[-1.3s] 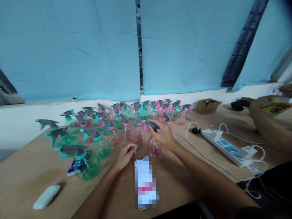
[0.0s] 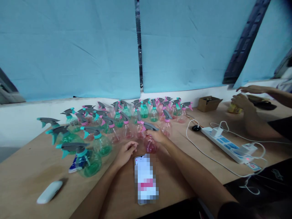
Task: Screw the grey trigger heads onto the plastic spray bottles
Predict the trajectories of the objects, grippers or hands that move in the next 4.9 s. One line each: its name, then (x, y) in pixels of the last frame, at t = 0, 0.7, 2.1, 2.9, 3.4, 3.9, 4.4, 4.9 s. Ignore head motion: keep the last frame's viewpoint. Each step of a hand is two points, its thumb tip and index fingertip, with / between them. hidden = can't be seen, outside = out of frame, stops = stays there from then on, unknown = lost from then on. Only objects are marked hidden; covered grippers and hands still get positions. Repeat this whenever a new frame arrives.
pink spray bottle with grey trigger: (151, 141) (151, 140) (153, 130) (154, 124) (154, 124) (153, 118) stops
pink spray bottle with grey trigger: (167, 125) (167, 125) (167, 125) (167, 125) (167, 125) (167, 125) (169, 127) (164, 135)
right hand: (147, 133)/(145, 133) (147, 132)/(143, 131) (151, 132)/(154, 119) (152, 126)/(156, 117) (152, 127)/(157, 116) (167, 121)/(166, 111) (167, 121)/(170, 114) (162, 129)/(161, 129)

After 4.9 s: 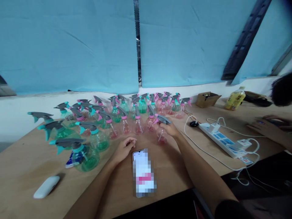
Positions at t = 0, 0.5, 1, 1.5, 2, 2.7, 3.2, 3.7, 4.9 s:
pink spray bottle with grey trigger: (162, 131) (154, 134) (154, 134) (154, 134) (150, 135) (149, 135) (167, 128) (168, 120) (167, 120)
left hand: (135, 141)/(137, 142) (136, 142)/(138, 142) (135, 142)/(137, 142) (135, 142)/(137, 143) (135, 142)/(137, 143) (135, 143)/(137, 144) (137, 147)/(138, 144) (137, 150)/(140, 145) (139, 155)/(142, 146)
right hand: (160, 125)/(160, 125) (152, 128)/(149, 127) (151, 128)/(149, 127) (151, 129)/(147, 127) (145, 130)/(140, 128) (144, 129)/(142, 128) (164, 121)/(163, 119) (165, 118)/(170, 113) (164, 119)/(170, 112)

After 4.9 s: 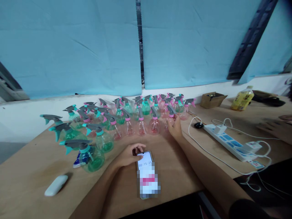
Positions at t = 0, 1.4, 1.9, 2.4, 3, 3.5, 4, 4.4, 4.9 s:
green spray bottle with grey trigger: (90, 156) (90, 156) (90, 156) (90, 156) (90, 156) (100, 156) (114, 155) (143, 134) (151, 134)
left hand: (143, 156)/(146, 147) (146, 155)/(148, 147) (147, 156)/(149, 147) (136, 148)/(139, 143) (86, 159)/(61, 159) unknown
right hand: (167, 120)/(173, 113) (169, 121)/(174, 114) (171, 120)/(176, 113) (170, 120)/(176, 113) (176, 118)/(183, 113) (179, 118)/(184, 113) (147, 137)/(143, 115) (136, 133)/(129, 119) (146, 130)/(139, 127)

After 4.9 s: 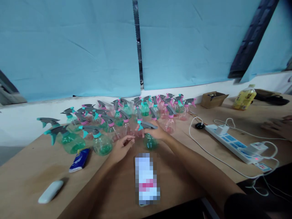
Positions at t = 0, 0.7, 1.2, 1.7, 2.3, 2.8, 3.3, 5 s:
green spray bottle with grey trigger: (150, 136) (150, 137) (149, 138) (148, 138) (146, 137) (132, 138) (74, 174) (89, 163)
left hand: (135, 141)/(136, 138) (134, 142)/(135, 142) (134, 144)/(136, 143) (135, 145)/(136, 145) (135, 146)/(137, 146) stops
right hand: (144, 132)/(137, 129) (145, 131)/(141, 131) (145, 131)/(139, 130) (144, 131)/(138, 130) (143, 126)/(143, 124) (138, 122)/(139, 119) (79, 153)/(75, 146) (85, 175)/(89, 153)

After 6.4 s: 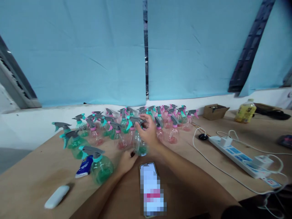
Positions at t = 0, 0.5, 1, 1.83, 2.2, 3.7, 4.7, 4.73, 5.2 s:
green spray bottle with grey trigger: (101, 166) (101, 166) (101, 166) (101, 166) (101, 166) (101, 166) (84, 177) (85, 176) (85, 176)
green spray bottle with grey trigger: (141, 139) (151, 144) (152, 147) (151, 147) (151, 147) (127, 150) (106, 151) (109, 149) (109, 149)
left hand: (138, 154)/(140, 156) (125, 147)/(126, 147) unknown
right hand: (137, 124)/(140, 117) (144, 134)/(143, 131) (147, 139)/(143, 138) (147, 139)/(142, 139) (147, 139)/(141, 139) (131, 146)/(132, 134) (151, 148)/(154, 136) (152, 148)/(154, 137) (156, 152)/(154, 143)

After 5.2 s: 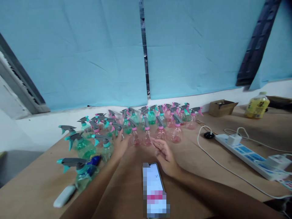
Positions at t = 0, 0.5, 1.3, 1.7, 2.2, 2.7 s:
pink spray bottle with grey trigger: (120, 134) (119, 132) (133, 134) (144, 140) (150, 146) (149, 148)
left hand: (129, 134)/(125, 129) (131, 133)/(126, 128) (145, 140)/(138, 126) (153, 147)/(148, 135) (140, 145)/(140, 145) (141, 150)/(142, 152)
right hand: (157, 152)/(155, 143) (157, 153)/(155, 145) (152, 149)/(151, 137) (141, 142)/(139, 127) (146, 141)/(142, 132) (145, 142)/(138, 139)

